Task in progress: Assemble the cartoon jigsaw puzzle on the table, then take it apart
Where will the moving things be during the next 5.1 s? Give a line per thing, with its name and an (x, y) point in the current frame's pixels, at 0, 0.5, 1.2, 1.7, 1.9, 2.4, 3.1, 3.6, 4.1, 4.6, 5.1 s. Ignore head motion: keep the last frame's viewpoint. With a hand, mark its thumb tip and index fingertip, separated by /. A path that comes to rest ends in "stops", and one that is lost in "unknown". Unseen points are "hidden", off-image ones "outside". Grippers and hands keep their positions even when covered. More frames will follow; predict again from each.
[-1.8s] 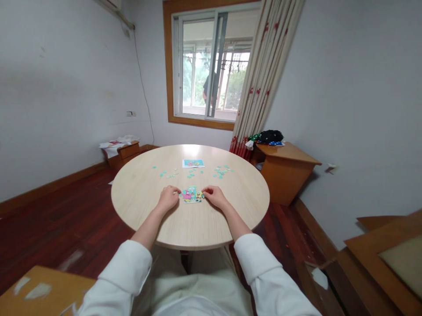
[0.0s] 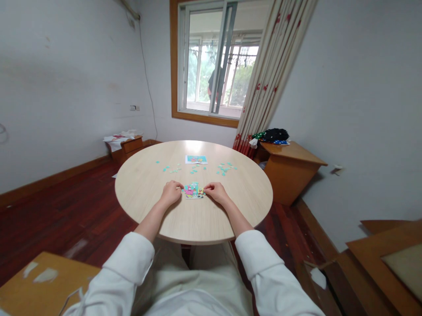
right hand: (203, 191)/(203, 191) (203, 191)/(203, 191) (207, 188)/(204, 188) (209, 189)/(204, 190) (208, 190)/(203, 192) (208, 191)/(203, 189) (208, 190)/(202, 189) (208, 190)/(203, 191) (209, 190)/(203, 191) (209, 190)/(203, 191) (213, 188)/(208, 190)

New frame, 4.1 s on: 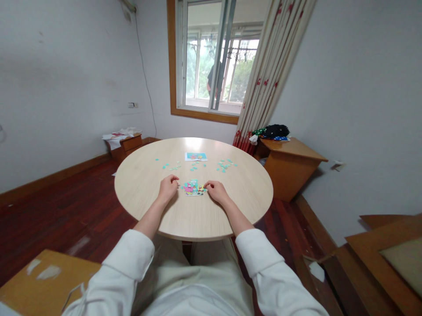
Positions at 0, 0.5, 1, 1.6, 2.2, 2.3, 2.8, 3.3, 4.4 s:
left hand: (174, 182)/(179, 180) (173, 184)/(178, 182) (175, 185)/(180, 182) (175, 185)/(180, 183) (182, 186)/(185, 184) stops
right hand: (209, 187)/(203, 188) (209, 187)/(203, 188) (213, 185)/(208, 187) (211, 185)/(207, 187) (213, 185)/(209, 187) stops

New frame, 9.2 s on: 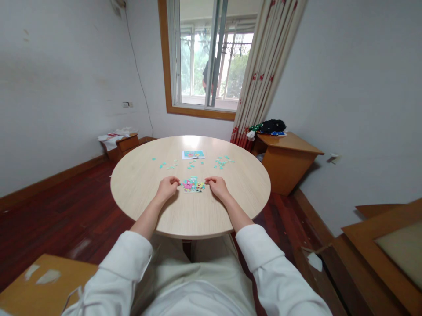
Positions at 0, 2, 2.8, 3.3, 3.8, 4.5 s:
right hand: (210, 182)/(204, 181) (214, 179)/(208, 177) (219, 169)/(222, 162) (228, 170)/(228, 170) stops

